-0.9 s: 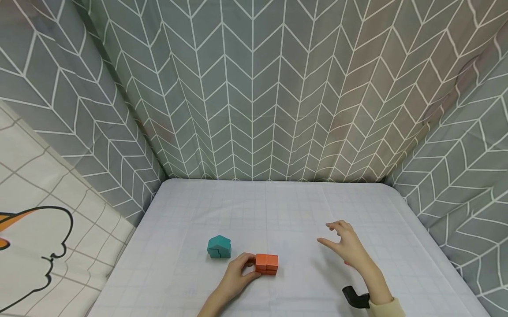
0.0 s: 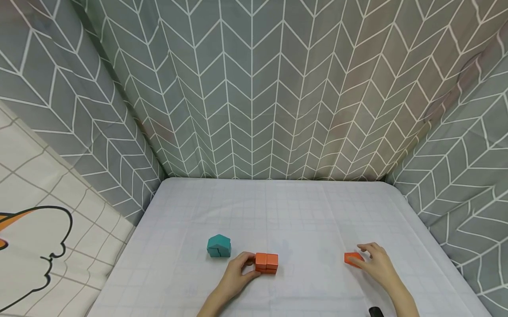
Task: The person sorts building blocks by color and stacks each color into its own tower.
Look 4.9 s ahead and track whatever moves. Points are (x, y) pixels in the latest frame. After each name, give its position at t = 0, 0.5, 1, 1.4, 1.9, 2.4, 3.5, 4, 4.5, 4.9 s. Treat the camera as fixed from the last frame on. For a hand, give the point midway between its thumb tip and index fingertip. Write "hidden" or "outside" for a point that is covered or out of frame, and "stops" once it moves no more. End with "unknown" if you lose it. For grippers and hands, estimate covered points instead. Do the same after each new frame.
orange wedge-shaped block: (353, 258) (355, 259) (352, 259) (351, 257) (347, 255) (320, 247) (279, 242) (268, 251) (267, 256) (267, 256)
right hand: (354, 256) (359, 265) (354, 264) (354, 264) (350, 262) (321, 252) (280, 249) (269, 257) (267, 261) (267, 261)

